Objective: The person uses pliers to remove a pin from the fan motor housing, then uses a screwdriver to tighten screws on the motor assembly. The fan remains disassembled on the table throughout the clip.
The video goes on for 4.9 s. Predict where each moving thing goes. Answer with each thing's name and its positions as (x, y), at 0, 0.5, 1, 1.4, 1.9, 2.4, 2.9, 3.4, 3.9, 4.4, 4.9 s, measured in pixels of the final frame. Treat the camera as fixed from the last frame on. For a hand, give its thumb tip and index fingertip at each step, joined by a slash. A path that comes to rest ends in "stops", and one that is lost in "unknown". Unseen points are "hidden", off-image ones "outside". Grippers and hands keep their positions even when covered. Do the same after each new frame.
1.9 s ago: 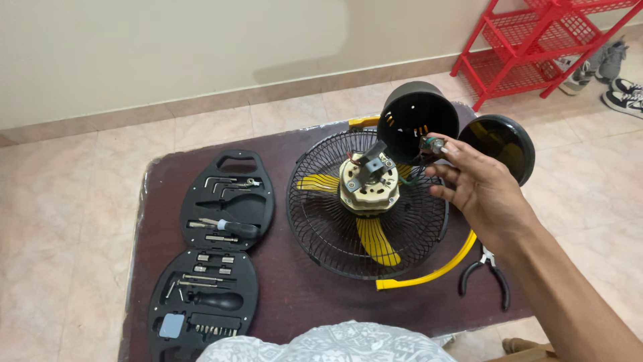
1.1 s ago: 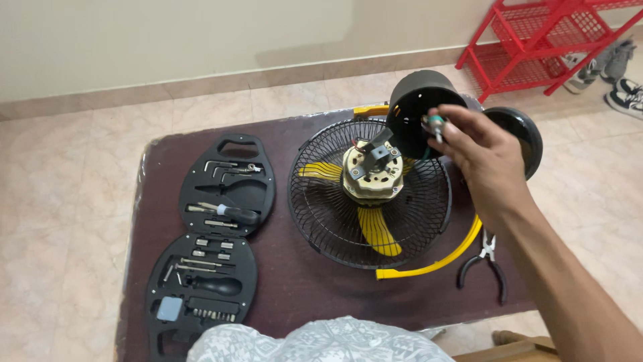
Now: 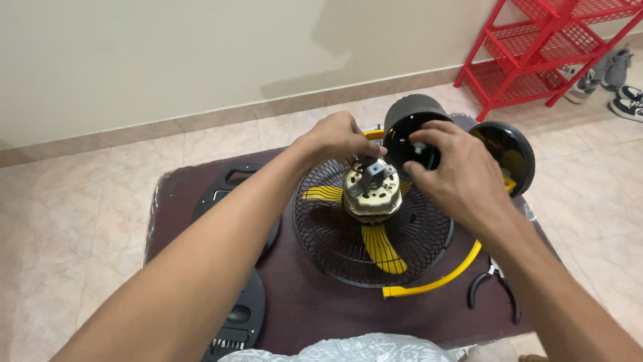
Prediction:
small rotary switch with green wire: (419, 147) (418, 130) stops
disassembled fan with yellow blades and exposed motor: (373, 197) (368, 195) (340, 200) (325, 196) (353, 196) (376, 193) (389, 187) (397, 186) (392, 191) (396, 198) (400, 197)
left hand: (382, 153)/(363, 155) (358, 157)/(370, 151) (347, 175)/(351, 143) (352, 172)/(355, 148) (366, 158)/(365, 156) (364, 154)/(365, 155) (364, 153)/(370, 155) (365, 154)/(369, 157) (361, 153)/(348, 139) (368, 171)/(363, 163) (376, 170)/(365, 162)
right hand: (411, 169)/(417, 140) (366, 182)/(388, 161) (371, 143)/(371, 145) (366, 134)/(370, 141) (421, 149)/(406, 153) (405, 173)/(388, 161) (409, 179)/(381, 161) (416, 166)/(392, 144) (413, 191)/(393, 160) (418, 195)/(395, 162) (405, 202)/(400, 167)

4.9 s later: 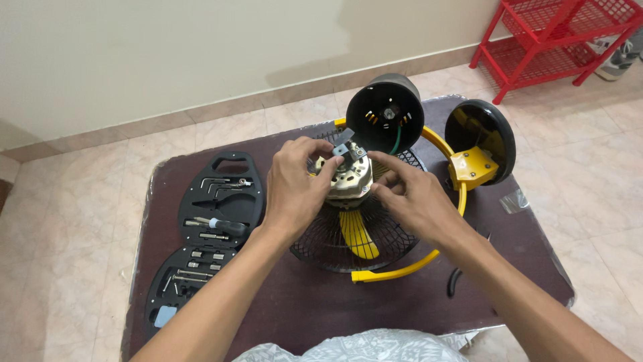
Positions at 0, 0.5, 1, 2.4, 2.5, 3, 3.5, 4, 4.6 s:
black-handled screwdriver with blue-grey collar: (220, 224) (220, 224) (220, 224) (220, 224) (220, 224) (220, 224) (220, 224) (225, 213) (230, 200)
disassembled fan with yellow blades and exposed motor: (347, 185) (348, 186) (349, 187) (344, 188) (343, 188) (344, 189) (344, 187) (335, 176) (335, 176)
left hand: (338, 159)/(329, 151) (338, 159)/(333, 153) (336, 161)/(331, 155) (334, 158)/(334, 152) (334, 157)/(334, 153) (335, 157)/(334, 153) (337, 157)/(336, 154) (235, 204)/(243, 187) (199, 222)/(164, 190)
right hand: (374, 191)/(372, 154) (354, 191)/(373, 152) (358, 192)/(371, 153) (353, 190)/(369, 158) (353, 190)/(368, 160) (354, 192)/(371, 159) (355, 191)/(372, 159) (361, 188)/(375, 170) (213, 215)/(217, 194)

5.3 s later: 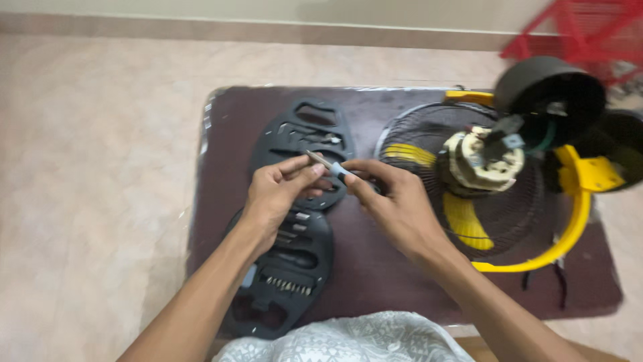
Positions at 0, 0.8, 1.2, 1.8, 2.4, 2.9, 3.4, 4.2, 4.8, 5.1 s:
black-handled screwdriver with blue-grey collar: (345, 175) (526, 156) (523, 150) (504, 144) (494, 151) (490, 155) (496, 163) (511, 170) (586, 198) (594, 196)
disassembled fan with yellow blades and exposed motor: (477, 169) (475, 174) (474, 172) (469, 169) (466, 167) (464, 168) (467, 173) (474, 172) (485, 182) (489, 184)
left hand: (317, 169)/(324, 163) (485, 179)/(466, 157) (474, 172)/(467, 158) (490, 204)/(455, 120) (487, 201)/(459, 124) (490, 201)/(462, 124) (490, 206)/(466, 130) (496, 202)/(463, 130) (498, 179)/(481, 146) (505, 173)/(477, 160)
right hand: (352, 185)/(348, 175) (528, 151)/(528, 147) (520, 152)/(528, 144) (495, 159)/(495, 141) (491, 169)/(497, 162) (484, 148)/(528, 168) (507, 169)/(516, 167) (512, 180)/(547, 201) (580, 194)/(575, 217) (585, 191)/(587, 209)

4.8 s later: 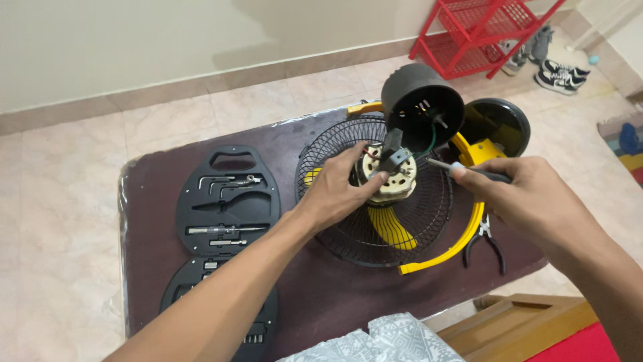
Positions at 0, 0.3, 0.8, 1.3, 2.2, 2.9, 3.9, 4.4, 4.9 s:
black-handled screwdriver with blue-grey collar: (468, 173) (475, 169) (445, 141) (438, 134) (420, 127) (426, 119) (436, 127) stops
disassembled fan with yellow blades and exposed motor: (384, 181) (389, 181) (388, 180) (387, 177) (389, 167) stops
left hand: (390, 177)/(375, 149) (396, 169)/(376, 162) (408, 178)/(379, 161) (412, 175)/(381, 155) (417, 183)/(381, 156) (417, 184)/(382, 150) (416, 188)/(378, 146) (415, 186)/(380, 151) (417, 186)/(380, 152)
right hand: (458, 172)/(467, 191) (461, 169)/(474, 181) (438, 143)/(449, 135) (439, 145)/(439, 129) (422, 129)/(428, 122) (424, 125)/(426, 110) (422, 118)/(460, 125) (444, 126)/(432, 121) (429, 125)/(451, 122)

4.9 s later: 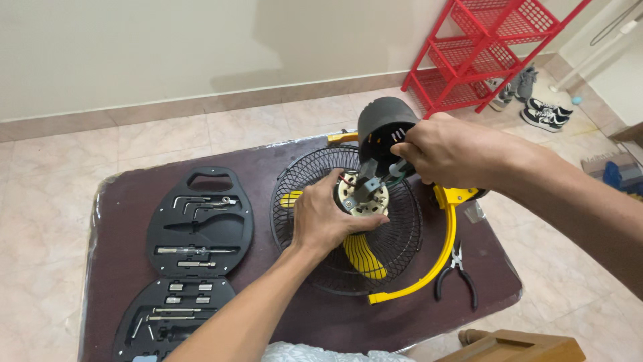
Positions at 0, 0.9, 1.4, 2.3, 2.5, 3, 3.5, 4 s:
black-handled screwdriver with blue-grey collar: (402, 165) (372, 183) (370, 184) (368, 185) (369, 185) (368, 185) (362, 188) (357, 186)
disassembled fan with yellow blades and exposed motor: (360, 203) (353, 214) stops
left hand: (386, 221)/(353, 186) (369, 231)/(335, 173) stops
right hand: (396, 162)/(419, 158) (366, 181)/(364, 173) (366, 182)/(366, 173) (363, 183)/(365, 174) (365, 182)/(365, 173) (364, 182)/(362, 172) (366, 196)/(352, 180) (364, 186)/(359, 178)

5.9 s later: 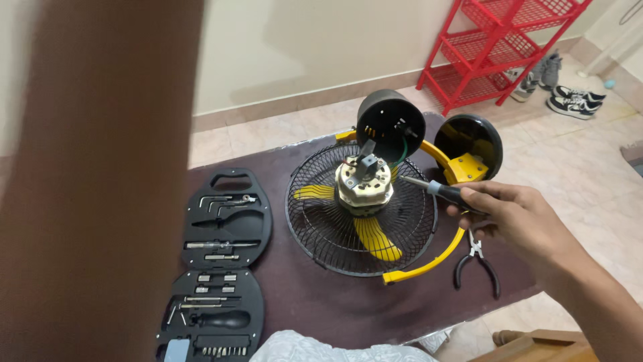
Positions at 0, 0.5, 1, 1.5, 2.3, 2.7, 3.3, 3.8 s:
black-handled screwdriver with blue-grey collar: (445, 192) (412, 199) (424, 185) (405, 165) (410, 144) (403, 149) (397, 143) (409, 145)
disassembled fan with yellow blades and exposed motor: (364, 192) (364, 192) (364, 192) (352, 201) (361, 199) (372, 191) stops
right hand: (464, 191)/(448, 197) (435, 198)/(420, 202) (433, 178)/(428, 192) (412, 133)/(403, 150) (421, 126)/(410, 133) (415, 132)/(402, 138) (407, 127)/(395, 134) (426, 124)/(415, 135)

